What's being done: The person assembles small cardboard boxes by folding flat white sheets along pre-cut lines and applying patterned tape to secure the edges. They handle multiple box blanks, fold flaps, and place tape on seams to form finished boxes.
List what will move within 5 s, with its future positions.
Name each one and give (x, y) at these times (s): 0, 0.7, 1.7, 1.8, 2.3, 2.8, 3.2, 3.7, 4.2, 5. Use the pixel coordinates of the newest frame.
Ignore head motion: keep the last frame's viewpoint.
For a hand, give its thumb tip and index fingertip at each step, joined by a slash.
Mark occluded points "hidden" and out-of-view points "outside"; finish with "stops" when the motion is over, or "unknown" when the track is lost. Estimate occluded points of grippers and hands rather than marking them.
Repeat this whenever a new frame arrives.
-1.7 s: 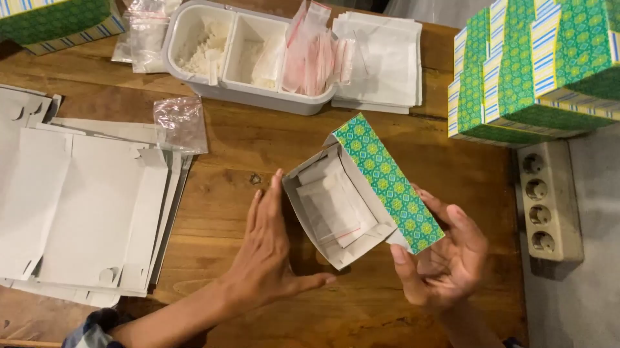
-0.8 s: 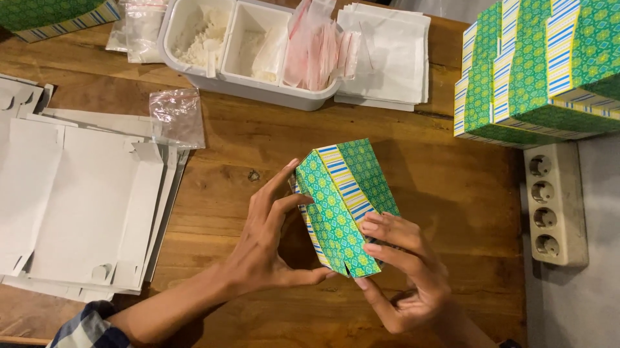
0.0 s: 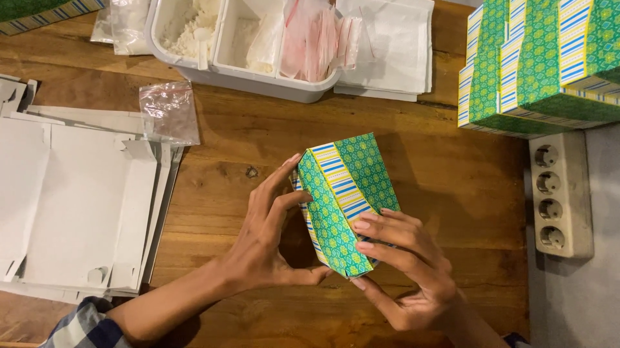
green patterned cardboard box: (346, 201) (347, 204) (344, 213) (344, 213) (362, 205) (422, 175) (457, 162) (480, 150) (483, 145) (504, 147)
left hand: (333, 270)/(310, 197) (331, 268)/(311, 194) (339, 278)/(327, 190) (337, 271)/(329, 191) (339, 238)/(354, 214) (441, 227)/(460, 209) (483, 210)/(494, 205) (516, 202)/(527, 191) (516, 198)/(525, 183) (406, 229)/(444, 198)
right hand: (353, 276)/(361, 248) (348, 281)/(367, 244) (335, 264)/(348, 199) (340, 263)/(348, 197) (393, 270)/(384, 209) (464, 236)/(456, 184) (481, 234)/(497, 174) (506, 213)/(520, 160) (507, 210)/(524, 155) (463, 220)/(438, 239)

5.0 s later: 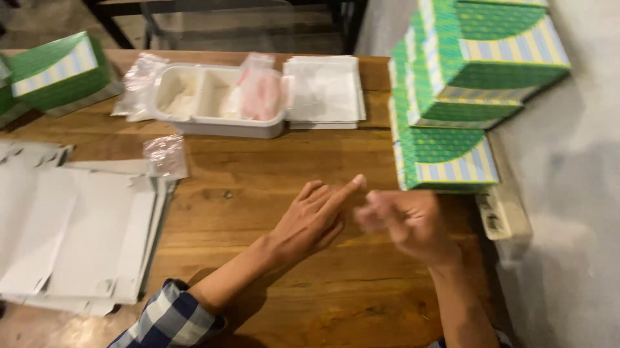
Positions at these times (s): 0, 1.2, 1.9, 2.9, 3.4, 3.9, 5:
flat box blank, white with a green patterned side: (56, 230) (35, 247) outside (237, 263) (264, 240) (266, 236) (265, 234)
left hand: (344, 216)/(360, 183) (130, 191)/(131, 190) outside (350, 252)/(347, 227) (312, 274)/(293, 215) (297, 251)/(295, 190) (288, 219)/(244, 164)
right hand: (373, 195)/(362, 215) (297, 224)/(285, 217) (300, 228)/(283, 231) (348, 209)/(339, 192) (326, 215)/(317, 189) (305, 227)/(305, 190) (341, 210)/(355, 182)

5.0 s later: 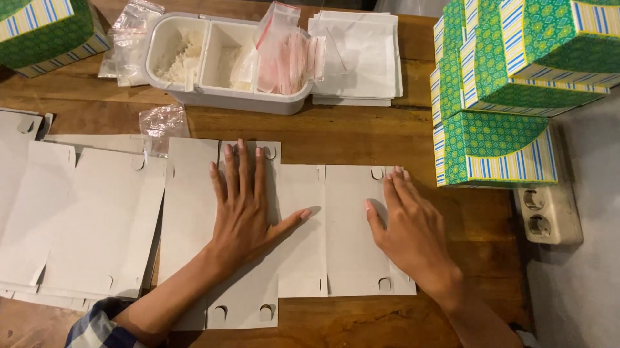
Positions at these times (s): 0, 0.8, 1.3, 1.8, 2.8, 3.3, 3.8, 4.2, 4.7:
left hand: (308, 214)/(259, 149) (308, 213)/(276, 152) (314, 221)/(306, 164) (324, 256)/(325, 180) (324, 284)/(325, 184) (330, 277)/(348, 217) (329, 258)/(339, 206) (332, 287)/(339, 207) (352, 297)/(361, 203)
right hand: (368, 206)/(386, 173) (363, 211)/(372, 173) (364, 212)/(372, 175) (361, 213)/(373, 175) (392, 268)/(440, 224) (405, 259)/(419, 222) (415, 262)/(413, 233) (394, 270)/(402, 242) (375, 273)/(376, 241)

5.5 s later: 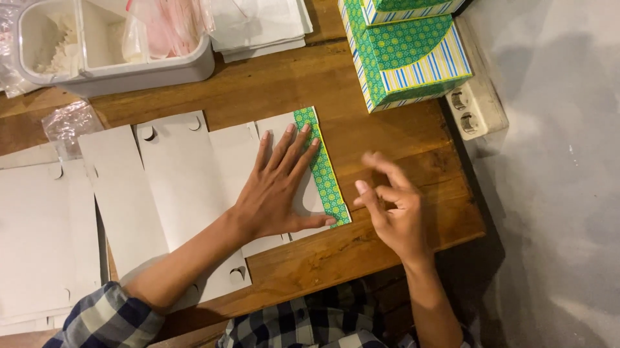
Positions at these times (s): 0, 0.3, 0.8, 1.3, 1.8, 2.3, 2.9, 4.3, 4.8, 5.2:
left hand: (338, 226)/(319, 140) (333, 207)/(313, 137) (332, 210)/(311, 142) (332, 210)/(312, 143) (330, 205)/(308, 140) (330, 204)/(310, 139) (329, 199)/(308, 136) (330, 204)/(310, 138) (328, 203)/(310, 137) (326, 201)/(308, 138)
right hand: (355, 189)/(353, 202) (342, 198)/(347, 168) (336, 196)/(356, 189) (331, 171)/(356, 161) (325, 156)/(347, 148) (322, 141)/(345, 141) (315, 123)/(345, 139) (340, 222)/(337, 185) (329, 207)/(329, 168) (320, 188)/(320, 148)

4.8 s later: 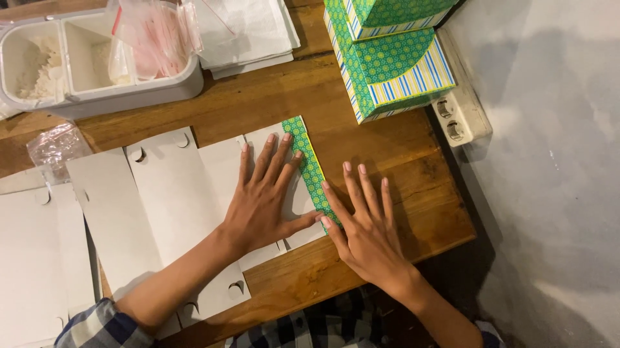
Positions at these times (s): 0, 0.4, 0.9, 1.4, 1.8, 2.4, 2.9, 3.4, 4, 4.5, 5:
flat box blank, white with a green patterned side: (219, 210) (218, 209) (218, 208) (217, 210) (218, 212) (218, 217) (218, 218) (217, 215) (213, 235) (236, 255) (238, 251)
left hand: (323, 216)/(301, 152) (321, 213)/(300, 152) (320, 214)/(300, 152) (321, 217)/(298, 155) (320, 218)/(299, 154) (323, 223)/(299, 158) (319, 220)/(299, 156) (322, 223)/(293, 148) (292, 241)/(278, 167) outside/(210, 288) outside/(165, 340)
right hand: (324, 220)/(322, 182) (314, 202)/(312, 162) (305, 176)/(302, 138) (305, 179)/(303, 143) (318, 212)/(316, 174) (332, 252)/(331, 208) (322, 226)/(321, 185) (308, 170)/(296, 142) (336, 180)/(333, 184) (375, 222)/(365, 194) (392, 243)/(382, 199)

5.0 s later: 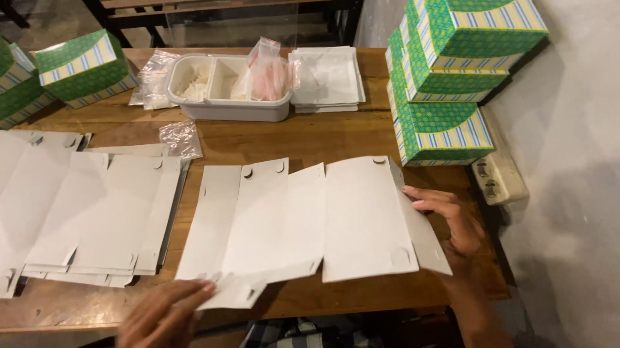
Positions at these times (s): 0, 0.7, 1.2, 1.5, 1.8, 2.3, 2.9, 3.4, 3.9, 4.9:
flat box blank, white with a green patterned side: (291, 224) (268, 208) (265, 214) (259, 215) (260, 212) (258, 213) (262, 215) (262, 213) (257, 211) (256, 212)
left hand: (200, 308)/(210, 289) (100, 197)/(93, 169) (234, 180)/(237, 142) (278, 206)/(278, 181) (278, 203)/(278, 179) (274, 207)/(276, 178) (277, 208)/(278, 181) (310, 208)/(320, 192) (345, 215)/(339, 192) (345, 236)/(337, 181)
right hand: (420, 235)/(416, 206) (417, 207)/(418, 193) (362, 199)/(364, 198) (356, 202)/(361, 200) (357, 199)/(363, 200) (362, 199)/(366, 200) (368, 196)/(373, 204) (360, 194)/(364, 205) (364, 196)/(359, 199) (341, 213)/(338, 193)

